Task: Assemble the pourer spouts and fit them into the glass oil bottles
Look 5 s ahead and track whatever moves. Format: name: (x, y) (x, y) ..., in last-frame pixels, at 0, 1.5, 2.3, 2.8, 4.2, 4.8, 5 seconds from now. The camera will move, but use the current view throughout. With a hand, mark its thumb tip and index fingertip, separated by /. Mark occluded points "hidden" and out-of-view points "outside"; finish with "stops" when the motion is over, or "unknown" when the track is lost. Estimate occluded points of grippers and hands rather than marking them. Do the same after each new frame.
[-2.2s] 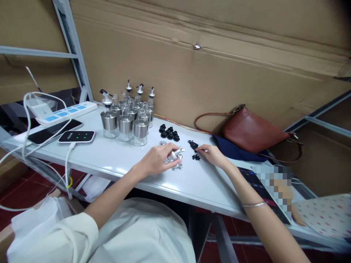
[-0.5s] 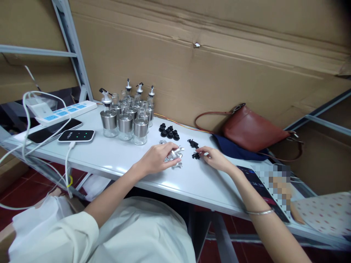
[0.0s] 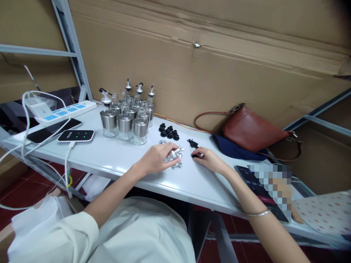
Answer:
glass oil bottle with steel sleeve: (109, 121) (109, 121) (109, 121) (110, 121) (171, 166) (173, 169) (173, 170)
silver pourer spout: (106, 99) (106, 99) (106, 99) (105, 100) (179, 143) (182, 147) (181, 147)
silver pourer spout: (177, 153) (186, 175) (178, 167) (178, 182) hidden hidden hidden
left hand: (179, 160)/(177, 151) (183, 169)/(186, 171) (169, 158)/(171, 156) (109, 104)/(98, 93) (180, 153)/(178, 145) (182, 158)/(183, 149) (182, 157)/(184, 149)
right hand: (194, 158)/(192, 156) (191, 173)/(185, 174) (176, 185)/(170, 177) (179, 184)/(172, 179) (203, 167)/(195, 163) (194, 165)/(190, 157) (187, 165)/(185, 155)

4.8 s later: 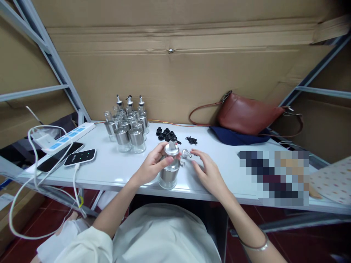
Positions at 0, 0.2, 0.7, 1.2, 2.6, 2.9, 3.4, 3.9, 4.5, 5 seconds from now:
glass oil bottle with steel sleeve: (169, 171) (169, 171) (172, 174) (171, 178) (98, 138) (105, 135) stops
silver pourer spout: (172, 148) (171, 149) (174, 150) (173, 151) (213, 167) (204, 163) (187, 157) (189, 156) (191, 172) (188, 192)
black ribbed stopper: hidden hidden hidden hidden (205, 169) (196, 161) hidden hidden hidden (182, 196)
black spout lever: hidden hidden hidden hidden (214, 161) (206, 158) (185, 151) (188, 150) (195, 166) (194, 184)
small black spout cap: hidden hidden hidden hidden hidden hidden hidden hidden (190, 162) (189, 177)
left hand: (173, 158)/(175, 150) (173, 158)/(176, 150) (173, 159)/(180, 150) (173, 158)/(178, 153) (81, 116)/(86, 117) (95, 116)/(97, 118) (104, 124)/(92, 117) (175, 170)/(172, 145) (202, 193)/(193, 178) (199, 205)/(183, 200)
right hand: (192, 162)/(188, 155) (186, 163)/(183, 155) (192, 160)/(187, 153) (174, 157)/(169, 146) (218, 166)/(213, 172) (208, 163)/(205, 168) (190, 155)/(189, 163) (193, 156)/(187, 159) (187, 178)/(199, 182) (195, 194)/(189, 181)

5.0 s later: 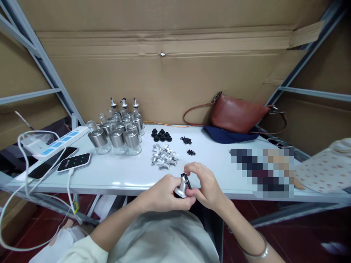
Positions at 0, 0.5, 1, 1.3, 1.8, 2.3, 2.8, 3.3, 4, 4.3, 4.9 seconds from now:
silver pourer spout: (181, 189) (183, 190) (177, 173) (179, 169) (183, 175) (185, 178) (186, 175) (184, 181) (171, 163) stops
black ribbed stopper: (177, 194) (175, 184) (175, 176) (174, 172) (176, 176) (176, 178) (178, 166) hidden hidden hidden hidden
black spout lever: (187, 181) (206, 158) (193, 140) (190, 141) hidden hidden hidden hidden hidden hidden hidden
small black spout cap: (183, 175) (186, 179) (177, 165) (183, 160) (193, 173) hidden hidden hidden hidden hidden (194, 152)
left hand: (192, 201)/(177, 198) (190, 198)/(185, 189) (188, 187)/(177, 167) (185, 178)/(179, 167) (185, 177)/(187, 176) (186, 180)/(189, 180) (186, 176)/(190, 176) (187, 178)/(185, 184) (172, 164)/(172, 167) (171, 162)/(171, 167) (173, 165)/(172, 168)
right hand: (188, 191)/(183, 179) (210, 149)/(201, 158) (194, 137)/(193, 143) (198, 139)/(194, 141) (189, 177)/(187, 177) (194, 181)/(195, 186) (192, 177)/(196, 186) (195, 178)/(185, 175) (200, 154)/(203, 156) (198, 151)/(201, 153) (198, 152)/(192, 151)

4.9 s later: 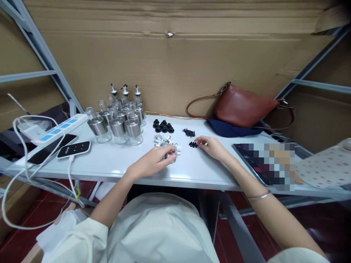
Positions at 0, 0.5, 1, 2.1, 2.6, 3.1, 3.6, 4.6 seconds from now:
silver pourer spout: (174, 153) (181, 160) (188, 154) (186, 158) (190, 159) (194, 160) (191, 163) (194, 158)
black ribbed stopper: hidden (175, 159) (182, 154) (183, 158) (186, 159) (189, 158) (185, 160) (185, 156)
left hand: (176, 156)/(175, 159) (185, 164)/(179, 156) (182, 159)/(185, 152) (181, 153)/(177, 162) (186, 150)/(178, 164) (187, 158)/(187, 159) (185, 165)/(186, 156) (183, 150)/(184, 160)
right hand: (200, 144)/(195, 143) (187, 163)/(183, 163) (191, 156)/(188, 155) (189, 160)/(188, 167) (193, 162)/(188, 160) (198, 155)/(195, 167) (194, 158)/(190, 171) (205, 162)/(196, 153)

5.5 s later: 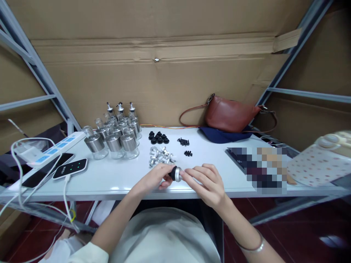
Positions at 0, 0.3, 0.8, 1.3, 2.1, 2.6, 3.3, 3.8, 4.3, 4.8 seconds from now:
silver pourer spout: (178, 174) (188, 163) (181, 173) (184, 167) (180, 169) (190, 172) (186, 169) (187, 173) (185, 169) (179, 174)
black ribbed stopper: (173, 173) (176, 165) (177, 173) (179, 167) (175, 168) (183, 171) (180, 168) (181, 173) (180, 167) (174, 174)
left hand: (177, 163)/(173, 179) (176, 168)/(176, 163) (179, 169)/(176, 176) (178, 169)/(180, 169) (176, 161)/(171, 173) (182, 173)/(185, 169) (181, 169)/(179, 165) (179, 176)/(180, 173) (176, 169)/(180, 168) (175, 164)/(169, 179)
right hand: (191, 177)/(179, 175) (192, 163)/(187, 164) (188, 176)/(181, 173) (186, 165)/(185, 169) (183, 172)/(182, 174) (188, 167)/(190, 180) (191, 171)/(185, 165) (187, 173)/(188, 181) (185, 166)/(188, 178) (182, 176)/(179, 173)

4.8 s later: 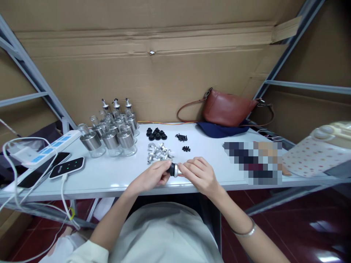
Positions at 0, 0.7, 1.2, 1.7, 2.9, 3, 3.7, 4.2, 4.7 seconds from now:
silver pourer spout: (177, 170) (184, 168) (183, 166) (178, 159) (179, 167) (179, 166) (182, 168) (187, 161) (181, 169)
black ribbed stopper: (172, 169) (179, 166) (179, 165) (170, 160) (174, 168) (174, 167) (178, 167) (183, 160) (177, 167)
left hand: (173, 160)/(167, 176) (179, 170)/(178, 168) (175, 168)/(180, 165) (165, 153)/(165, 156) (176, 166)/(170, 167) (176, 165)/(170, 167) (178, 172)/(178, 173) (178, 169)/(182, 163) (175, 161)/(170, 171)
right hand: (180, 171)/(177, 169) (183, 166)/(184, 177) (182, 162)/(190, 177) (183, 161)/(178, 155) (185, 169)/(180, 165) (185, 168)/(181, 167) (184, 165)/(188, 177) (187, 157)/(192, 172) (182, 174)/(181, 172)

